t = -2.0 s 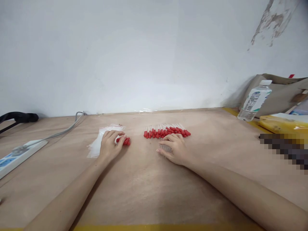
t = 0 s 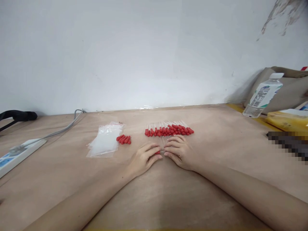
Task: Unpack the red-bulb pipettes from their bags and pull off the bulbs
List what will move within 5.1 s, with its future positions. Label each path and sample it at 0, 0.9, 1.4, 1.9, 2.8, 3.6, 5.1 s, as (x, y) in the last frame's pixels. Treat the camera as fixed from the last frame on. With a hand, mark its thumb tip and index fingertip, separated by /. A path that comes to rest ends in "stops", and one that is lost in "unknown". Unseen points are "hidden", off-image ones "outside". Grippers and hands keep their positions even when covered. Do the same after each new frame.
red rubber bulb: (157, 153) (158, 156) (148, 146) (112, 118) (119, 135) stops
clear glass pipette tube: (169, 151) (169, 155) (171, 141) (169, 138) (162, 147) hidden hidden
red rubber bulb: (147, 133) (147, 133) (147, 133) (147, 133) (147, 133) (149, 132) (163, 156)
clear glass pipette tube: hidden hidden hidden hidden (148, 126) hidden (174, 154)
left hand: (160, 157)/(163, 149) (160, 159)/(165, 158) (149, 146)/(152, 146) (113, 121)/(111, 116) (132, 129)/(129, 129) (160, 126)/(157, 128) (165, 158)/(168, 153)
right hand: (166, 154)/(164, 152) (169, 158)/(164, 158) (176, 145)/(171, 141) (168, 138)/(166, 140) (159, 153)/(163, 146) (182, 146)/(180, 147) (171, 157)/(166, 151)

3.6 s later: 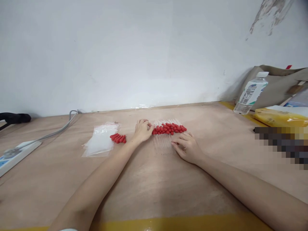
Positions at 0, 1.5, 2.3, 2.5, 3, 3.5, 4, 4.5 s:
red rubber bulb: (142, 132) (155, 153) (156, 156) (155, 156) (143, 146) (110, 126) (112, 131) (112, 134)
clear glass pipette tube: hidden (167, 151) (167, 155) (167, 155) (177, 137) (157, 140) (151, 144) (153, 146)
left hand: (154, 125)/(151, 128) (157, 156)/(161, 151) (157, 158)/(160, 154) (156, 158)/(160, 156) (143, 147)/(146, 144) (111, 128)/(108, 123) (113, 132)/(111, 131) (112, 130)/(110, 132)
right hand: (174, 143)/(173, 145) (163, 155)/(159, 149) (165, 157)/(161, 156) (166, 157)/(162, 156) (182, 141)/(177, 136) (157, 141)/(154, 141) (148, 148)/(150, 148) (143, 156)/(151, 148)

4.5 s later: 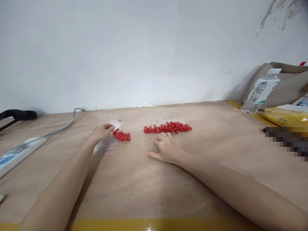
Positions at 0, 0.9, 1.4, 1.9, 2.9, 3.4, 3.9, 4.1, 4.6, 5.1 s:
red rubber bulb: (145, 130) (143, 128) (137, 130) (157, 150) (159, 153) (160, 155) (160, 157) (158, 156) (126, 121) (115, 126)
clear glass pipette tube: (147, 123) (146, 122) (146, 122) (170, 148) (171, 152) (171, 155) (171, 157) (174, 156) (170, 136) (154, 141)
left hand: (116, 127)/(114, 129) (147, 127)/(143, 131) (140, 130)/(140, 133) (152, 147)/(153, 150) (162, 156)/(166, 150) (162, 157)/(166, 154) (161, 160)/(165, 158) (157, 159)/(161, 158) (127, 124)/(129, 121) (117, 129)/(114, 127)
right hand: (148, 154)/(155, 147) (176, 146)/(178, 150) (178, 146)/(174, 140) (171, 150)/(167, 143) (168, 154)/(164, 150) (168, 156)/(166, 156) (171, 159)/(169, 158) (180, 156)/(176, 155) (173, 139)/(168, 136) (152, 146)/(153, 145)

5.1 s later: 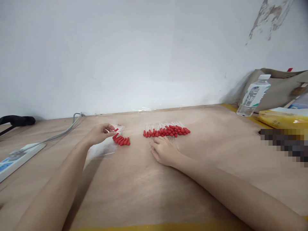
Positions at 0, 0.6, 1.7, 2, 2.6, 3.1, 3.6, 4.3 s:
red rubber bulb: (144, 133) (144, 133) (134, 127) (144, 150) (155, 154) (158, 154) (158, 156) (150, 153)
clear glass pipette tube: (145, 126) (145, 126) (141, 119) (160, 145) (168, 152) (168, 152) (168, 156) (174, 150)
left hand: (117, 133)/(114, 131) (117, 132)/(115, 133) (140, 126)/(139, 127) (147, 150)/(146, 150) (158, 156)/(160, 150) (160, 158)/(164, 152) (159, 159)/(163, 155) (151, 156)/(155, 154)
right hand: (152, 150)/(153, 149) (151, 149)/(156, 144) (183, 146)/(181, 147) (181, 149)/(176, 137) (167, 154)/(163, 153) (165, 157)/(160, 152) (166, 158)/(163, 157) (177, 151)/(172, 149)

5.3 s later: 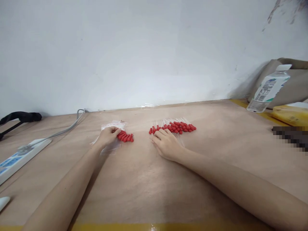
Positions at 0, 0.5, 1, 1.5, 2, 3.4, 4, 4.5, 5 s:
red rubber bulb: (151, 131) (151, 131) (151, 131) (149, 130) (148, 130) (164, 153) (167, 153) (165, 156) (151, 145)
clear glass pipette tube: hidden (154, 124) (154, 124) (153, 123) (153, 123) (176, 151) (179, 153) (177, 155) (190, 137)
left hand: (122, 130)/(121, 132) (121, 127)/(120, 130) (125, 125)/(124, 123) (155, 129)/(152, 130) (153, 127)/(151, 129) (167, 156)/(170, 153) (167, 156)/(170, 152) (165, 158)/(169, 156) (152, 147)/(155, 145)
right hand: (155, 141)/(152, 140) (151, 151)/(153, 145) (157, 155)/(157, 150) (182, 152)/(180, 153) (181, 153)/(180, 154) (174, 155)/(170, 150) (173, 155)/(169, 153) (175, 157)/(173, 156) (192, 139)/(188, 138)

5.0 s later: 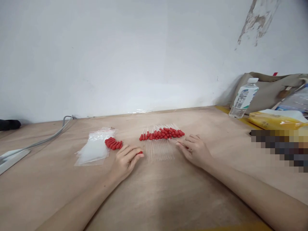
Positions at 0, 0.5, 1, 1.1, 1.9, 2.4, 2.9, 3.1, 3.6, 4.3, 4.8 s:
red rubber bulb: (140, 153) (96, 124) (106, 133) (108, 135) hidden hidden hidden hidden hidden hidden hidden
clear glass pipette tube: (177, 143) (175, 145) (171, 150) (170, 152) hidden hidden hidden hidden hidden hidden hidden
red rubber bulb: (141, 137) (141, 137) (141, 137) (141, 137) (141, 137) (139, 136) (150, 155) (152, 158) (154, 162) (153, 165) (148, 162)
clear glass pipette tube: hidden hidden hidden (144, 130) (144, 130) (142, 129) (163, 151) (165, 156) (165, 159) (164, 163) (168, 159)
left hand: (141, 154)/(144, 153) (97, 126)/(95, 122) (108, 135)/(103, 133) (109, 136)/(104, 134) (132, 136)/(128, 138) (139, 133)/(135, 140) (147, 160)/(146, 160) (150, 162)/(149, 162) (157, 163)/(159, 159) (156, 167)/(159, 165) (151, 166)/(154, 164)
right hand: (180, 145)/(177, 144) (179, 146)/(176, 147) (173, 150)/(173, 151) (172, 151)/(172, 150) (177, 146)/(174, 148) (177, 146)/(175, 147) (171, 157)/(167, 142) (167, 158)/(162, 152) (162, 164)/(157, 159) (165, 165)/(161, 166) (176, 161)/(169, 159)

